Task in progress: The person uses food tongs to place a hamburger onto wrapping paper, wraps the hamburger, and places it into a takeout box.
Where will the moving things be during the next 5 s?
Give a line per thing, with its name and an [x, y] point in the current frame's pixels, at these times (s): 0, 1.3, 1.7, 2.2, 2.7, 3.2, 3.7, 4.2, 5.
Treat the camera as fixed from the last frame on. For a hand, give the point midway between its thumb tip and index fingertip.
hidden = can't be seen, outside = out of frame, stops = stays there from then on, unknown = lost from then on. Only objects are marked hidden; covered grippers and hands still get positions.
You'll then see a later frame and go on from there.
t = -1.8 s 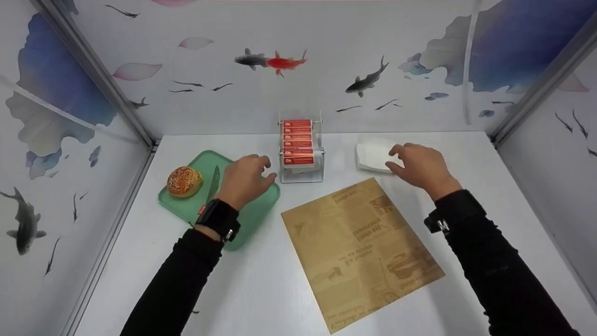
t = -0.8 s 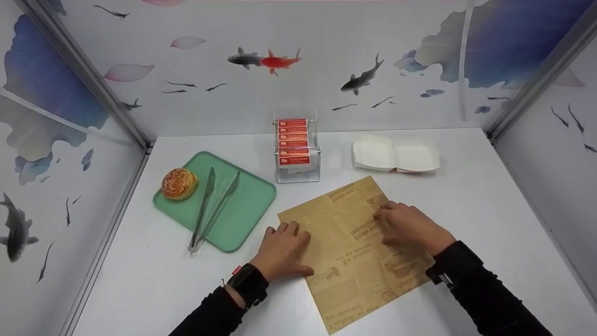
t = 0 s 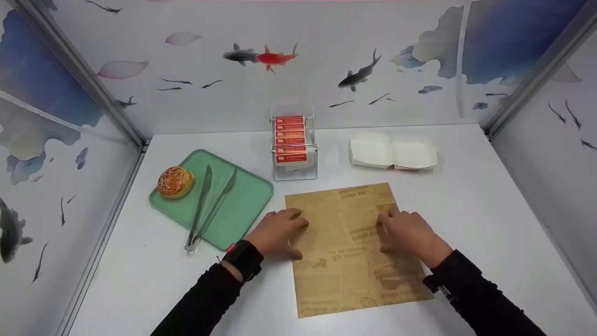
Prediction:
green plastic tray: [212, 199] [218, 203] [224, 211] stops
metal food tongs: [207, 206] [207, 206] [207, 206] [207, 206] [224, 215] [228, 208] [258, 202] [302, 203] [337, 213]
left hand: [310, 241] [262, 231] [268, 238] [233, 211] [224, 230] [230, 220] [260, 218] [301, 216] [334, 228]
right hand: [384, 237] [384, 242] [383, 243] [383, 242] [384, 243] [383, 243] [376, 234] [338, 229] [329, 224]

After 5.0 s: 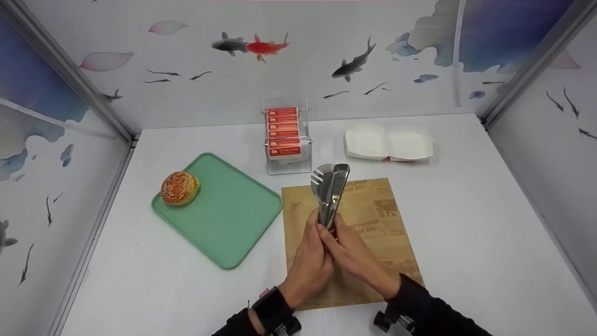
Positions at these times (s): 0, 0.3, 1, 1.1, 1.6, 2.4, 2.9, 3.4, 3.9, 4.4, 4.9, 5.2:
metal food tongs: [327, 213] [328, 212] [318, 209] [313, 208] [271, 199] [218, 198] [214, 200] [210, 200] [209, 198] [214, 194] [229, 186] [247, 180]
sesame bun hamburger: [179, 189] [179, 189] [179, 189] [179, 189] [179, 189] [179, 189] [179, 189] [178, 186] [176, 185] [177, 181] [189, 172] [204, 164]
left hand: [329, 223] [333, 226] [273, 228] [261, 231] [252, 237] [252, 240] [253, 241] [250, 241] [251, 242] [252, 240] stops
right hand: [324, 218] [326, 215] [321, 221] [316, 220] [274, 206] [230, 205] [223, 211] [219, 214] [219, 213] [222, 209] [239, 201] [256, 195]

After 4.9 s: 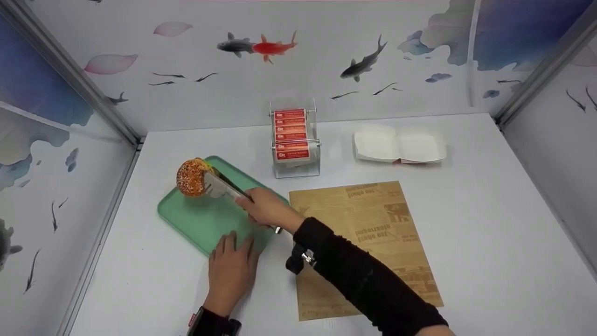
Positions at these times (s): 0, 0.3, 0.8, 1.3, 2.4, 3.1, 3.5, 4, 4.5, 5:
metal food tongs: [238, 194] [256, 188] [285, 189] [317, 199] [391, 245] [408, 262] [409, 262] [421, 254] [411, 226] [365, 218]
sesame bun hamburger: [195, 177] [210, 169] [237, 171] [266, 179] [336, 214] [354, 230] stops
left hand: [260, 245] [259, 243] [256, 241] [256, 241] [257, 241] [256, 241] [256, 241] [257, 241] [258, 238] [326, 241]
right hand: [246, 206] [263, 201] [294, 202] [324, 213] [396, 260] [412, 276] [412, 274] [420, 266] [407, 240] [363, 226]

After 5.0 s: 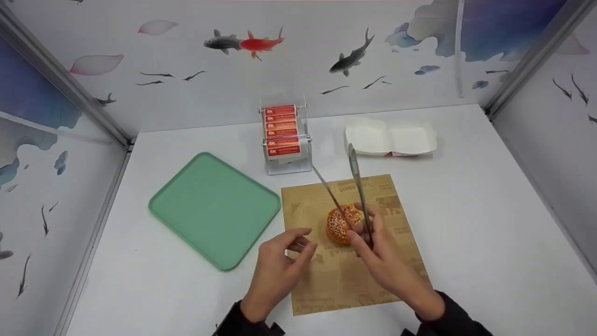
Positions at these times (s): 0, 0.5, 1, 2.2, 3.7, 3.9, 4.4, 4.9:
metal food tongs: [355, 212] [317, 220] [303, 220] [207, 207] [196, 212] [193, 212] stops
left hand: [317, 236] [330, 233] [317, 233] [216, 214] [205, 224] [202, 224] [201, 204] [286, 194]
right hand: [354, 220] [326, 232] [316, 250] [383, 256] stops

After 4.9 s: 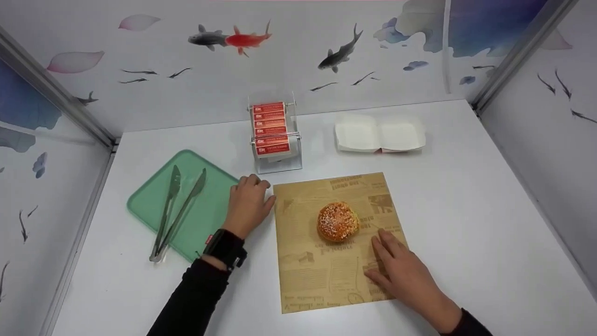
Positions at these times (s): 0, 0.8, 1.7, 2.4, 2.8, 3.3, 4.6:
left hand: [276, 193] [284, 197] [321, 199] [346, 223] stops
right hand: [374, 255] [374, 254] [374, 255] [374, 255] [374, 255] [377, 267] [402, 270]

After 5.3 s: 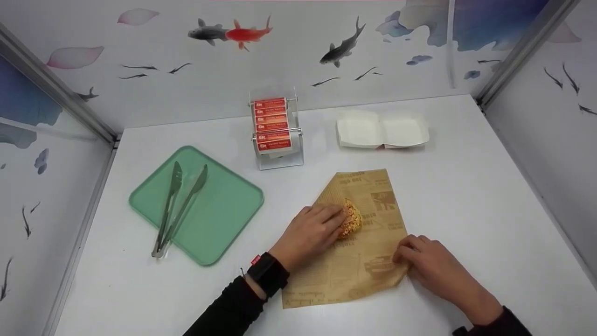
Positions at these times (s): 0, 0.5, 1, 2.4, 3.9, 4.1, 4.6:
right hand: [405, 265] [391, 248] [364, 223] [347, 224] [391, 182] [389, 182] [389, 191]

